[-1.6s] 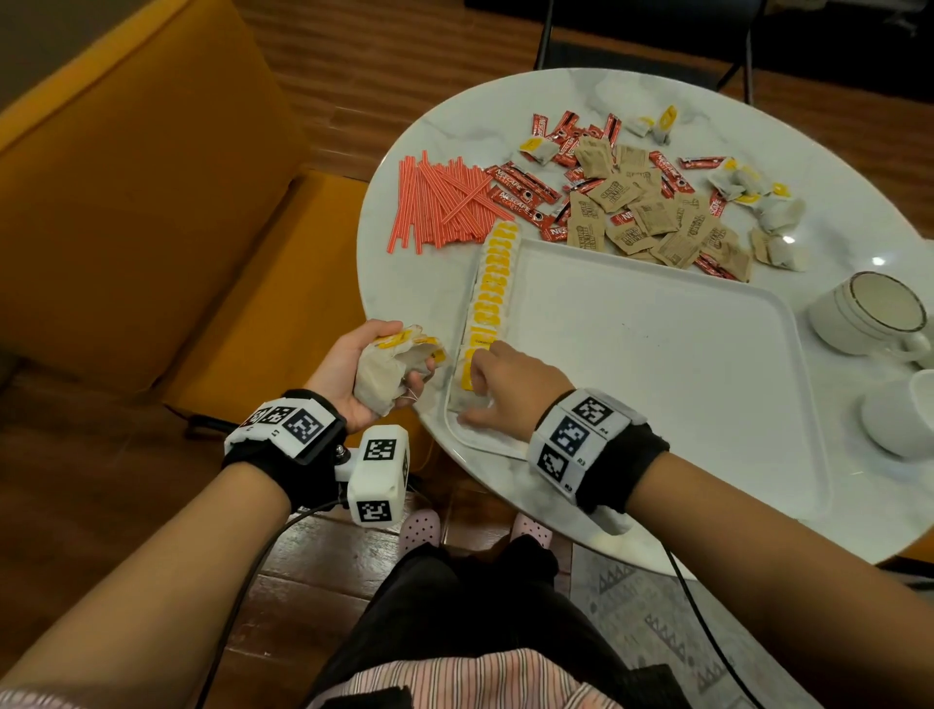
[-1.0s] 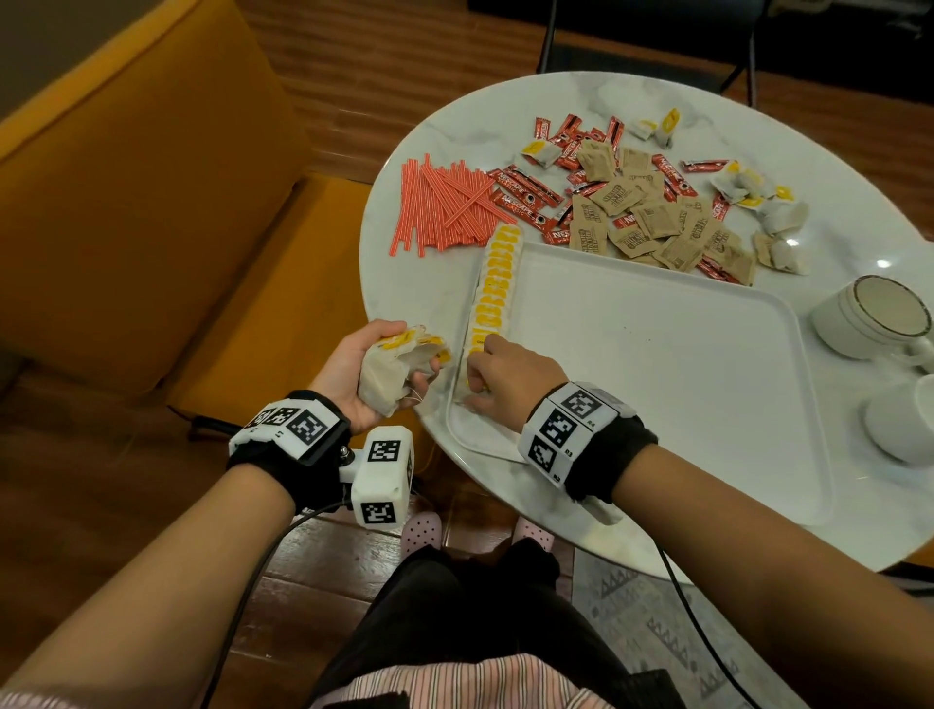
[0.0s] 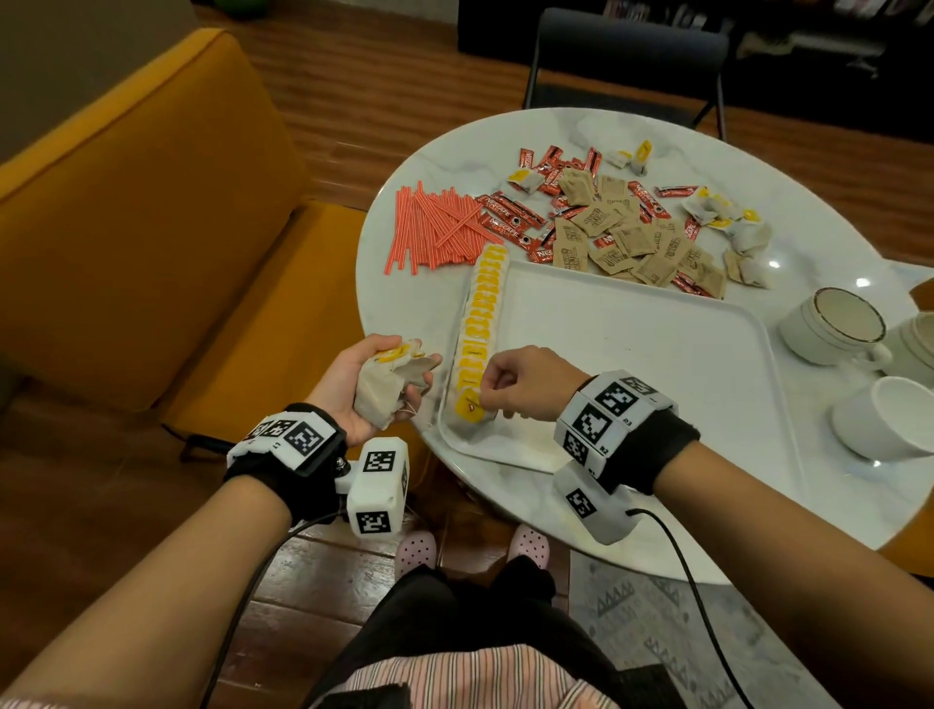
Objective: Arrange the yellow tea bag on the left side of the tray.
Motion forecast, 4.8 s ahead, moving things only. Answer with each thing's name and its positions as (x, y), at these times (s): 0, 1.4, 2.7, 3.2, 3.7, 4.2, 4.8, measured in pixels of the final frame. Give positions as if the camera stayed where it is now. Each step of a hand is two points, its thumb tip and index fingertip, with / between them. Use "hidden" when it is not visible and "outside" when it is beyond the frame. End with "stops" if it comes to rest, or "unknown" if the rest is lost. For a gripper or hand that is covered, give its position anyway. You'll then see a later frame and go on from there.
bunch of yellow-tagged tea bags: (390, 382) (395, 385) (482, 324) (488, 319) (496, 313) (459, 283) (433, 259)
yellow-tagged tea bag: hidden hidden (518, 307) (560, 296) (551, 306) (549, 286) (523, 262)
left hand: (403, 339)/(430, 352) (410, 345)/(432, 361) (502, 277)/(526, 297) (507, 264)/(531, 278) (515, 264)/(531, 283) (469, 234)/(491, 258) (439, 213)/(462, 239)
right hand: (477, 398)/(485, 398) (459, 426)/(461, 414) (519, 303)/(526, 302) (545, 281)/(564, 288) (543, 298)/(545, 286) (538, 280)/(549, 272) (520, 256)/(525, 251)

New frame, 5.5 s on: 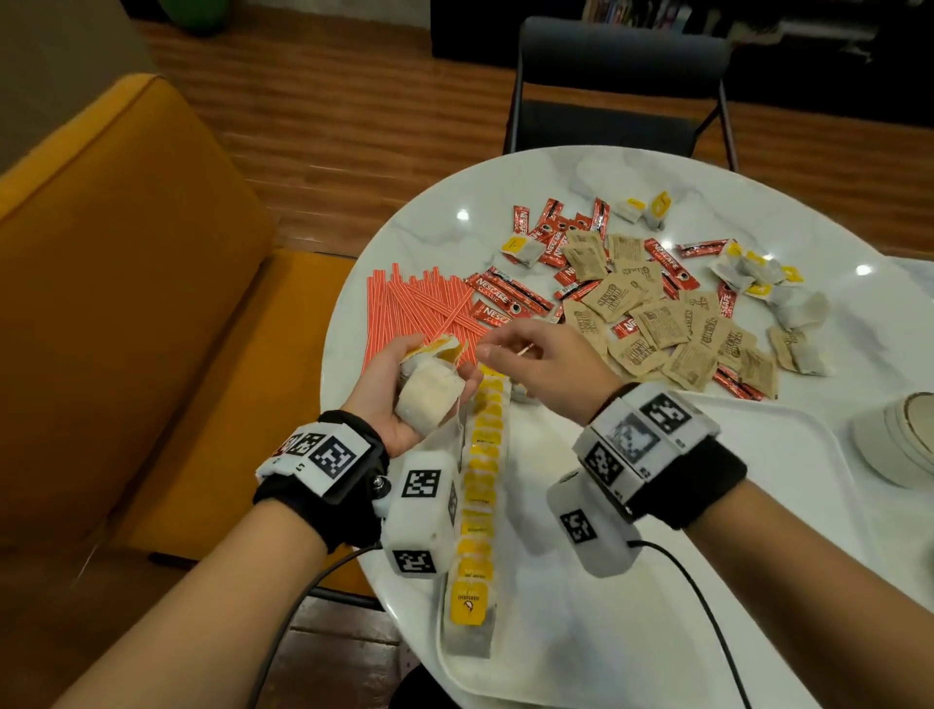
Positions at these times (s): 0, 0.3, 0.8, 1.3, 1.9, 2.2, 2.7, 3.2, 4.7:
bunch of yellow-tagged tea bags: (429, 389) (436, 391) (430, 384) (463, 393) (469, 382) (483, 370) (494, 356) (484, 363) (448, 350)
yellow-tagged tea bag: hidden (434, 402) (473, 382) (492, 387) (521, 373) (544, 358) (559, 352) (546, 353) (532, 375)
left hand: (435, 330)/(463, 351) (442, 334)/(468, 357) (447, 339)/(464, 350) (498, 385)/(503, 352) (521, 364)/(518, 363) (530, 348)/(526, 343) (549, 337)/(549, 340) (535, 331)/(525, 336) (493, 318)/(486, 336)
right hand: (474, 346)/(473, 350) (445, 380)/(462, 380) (485, 364)/(502, 368) (490, 339)/(518, 353) (523, 351)/(527, 343) (545, 347)/(557, 347) (564, 350)/(545, 342) (543, 350)/(554, 373) (532, 375)/(547, 374)

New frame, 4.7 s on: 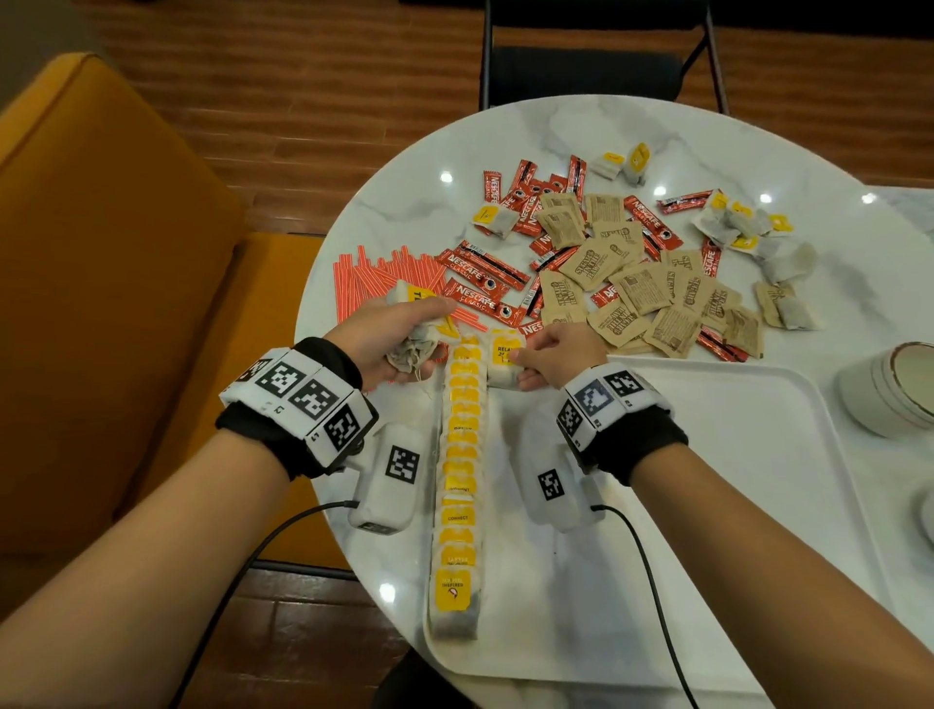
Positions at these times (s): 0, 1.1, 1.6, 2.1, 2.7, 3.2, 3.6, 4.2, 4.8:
bunch of yellow-tagged tea bags: (416, 339) (470, 370) (469, 368) (447, 367) (418, 380) (430, 386) (439, 391) (458, 427) (465, 439)
yellow-tagged tea bag: (506, 357) hidden (518, 373) (518, 373) (518, 373) (518, 373) (518, 373) hidden hidden
yellow-tagged tea bag: hidden (516, 344) (530, 333) (551, 330) (514, 389) (509, 383) stops
left hand: (460, 302)/(455, 321) (519, 331)/(518, 328) (506, 335)/(510, 339) (464, 340)/(502, 343) (435, 350)/(457, 341) (450, 355)/(470, 363) (459, 363)/(466, 357) (483, 392)/(497, 402) (493, 393)/(504, 411)
right hand: (509, 354)/(524, 354) (522, 345)/(526, 311) (536, 325)/(540, 312) (556, 316)/(557, 306) (515, 365)/(507, 358) (508, 347)/(500, 340) (516, 345)/(515, 323) (502, 406)/(499, 375) (543, 388)/(544, 393)

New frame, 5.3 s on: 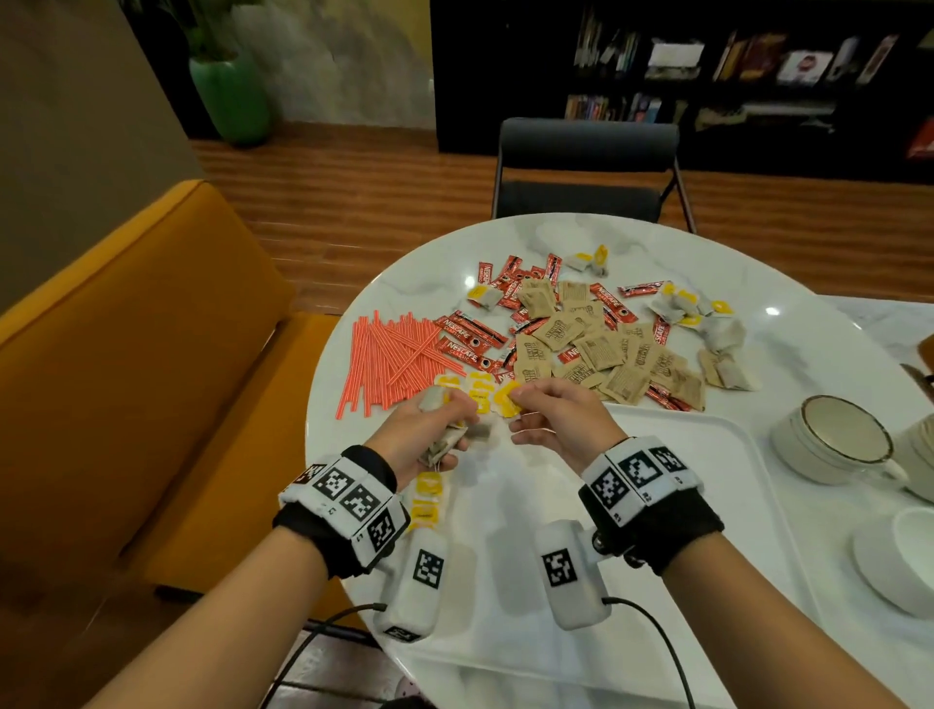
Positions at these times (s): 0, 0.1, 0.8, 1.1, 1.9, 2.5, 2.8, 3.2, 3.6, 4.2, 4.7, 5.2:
bunch of yellow-tagged tea bags: (445, 434) (449, 434) (453, 405) (449, 401) (457, 399) hidden hidden hidden hidden hidden hidden hidden
yellow-tagged tea bag: (505, 402) (503, 401) (490, 433) (489, 436) (480, 429) (478, 421) (479, 423) hidden hidden hidden hidden hidden
yellow-tagged tea bag: hidden hidden hidden hidden hidden (457, 386) (455, 380) (479, 418) (487, 431) (476, 437) (480, 441) (475, 434)
left hand: (479, 404)/(473, 404) (488, 399)/(484, 402) (489, 427)/(480, 424) (488, 422)/(483, 413) (473, 418)/(461, 421) (458, 391)/(453, 405) (456, 388)/(450, 403) (473, 418)/(465, 428) (474, 401)/(466, 432) (468, 426)/(466, 429) (474, 432)/(465, 445) (475, 430)/(453, 430)
right hand: (509, 392)/(514, 395) (507, 393)/(511, 394) (488, 423)/(489, 403) (489, 428)/(498, 423) (488, 427)/(495, 424) (485, 406)/(493, 410) (481, 401)/(496, 403) (484, 399)/(471, 396) (483, 439)/(484, 412) (473, 436)/(484, 431) (482, 434)/(486, 426) (477, 423)/(488, 421)

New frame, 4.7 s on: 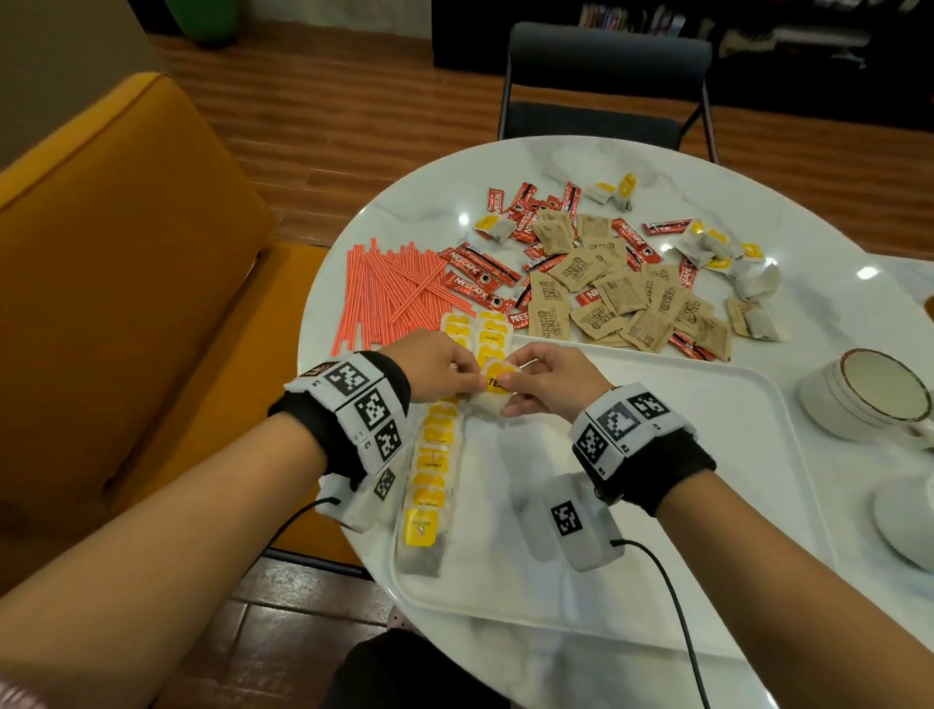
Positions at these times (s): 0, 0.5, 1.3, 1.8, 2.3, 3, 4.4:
bunch of yellow-tagged tea bags: hidden hidden hidden (468, 375) (442, 397) hidden hidden
yellow-tagged tea bag: hidden hidden hidden hidden (512, 382) (516, 411) (487, 394)
left hand: (489, 376)/(476, 390) (489, 374)/(464, 373) (510, 332)/(483, 357) (492, 341)/(500, 364) (498, 351)/(488, 367) (512, 404)/(504, 395) (476, 386)/(457, 384)
right hand: (497, 378)/(502, 370) (489, 366)/(503, 365) (496, 379)/(498, 361) (474, 385)/(486, 359) (508, 382)/(514, 381) (523, 355)/(524, 373) (490, 361)/(493, 365)

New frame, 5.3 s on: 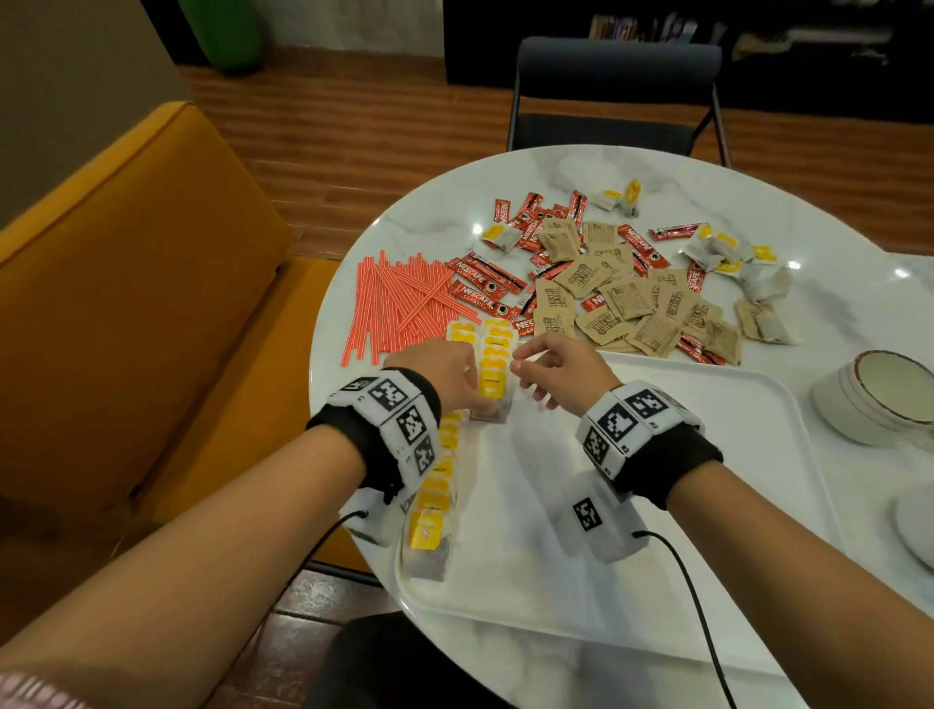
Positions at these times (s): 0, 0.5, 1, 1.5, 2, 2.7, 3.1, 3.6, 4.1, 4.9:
yellow-tagged tea bag: hidden (484, 409) (495, 407) (495, 433) (489, 405) (492, 411) hidden hidden hidden hidden
yellow-tagged tea bag: hidden hidden hidden hidden hidden hidden (484, 389) (490, 427) (490, 434) (493, 420)
left hand: (507, 402)/(472, 384) (479, 409)/(504, 378) (491, 397)/(482, 414) (489, 424)/(483, 431) (488, 407)/(460, 401) (494, 416)/(486, 382) (512, 416)/(508, 380) (496, 437)/(470, 434) (481, 433)/(468, 420) (508, 426)/(486, 410)
right hand: (508, 361)/(512, 358) (482, 393)/(482, 418) (509, 379)/(505, 403) (500, 415)/(504, 415) (494, 385)/(503, 384) (499, 388)/(506, 382) (485, 393)/(494, 394) (497, 413)/(507, 421) (493, 412)/(501, 417) (497, 392)/(514, 394)

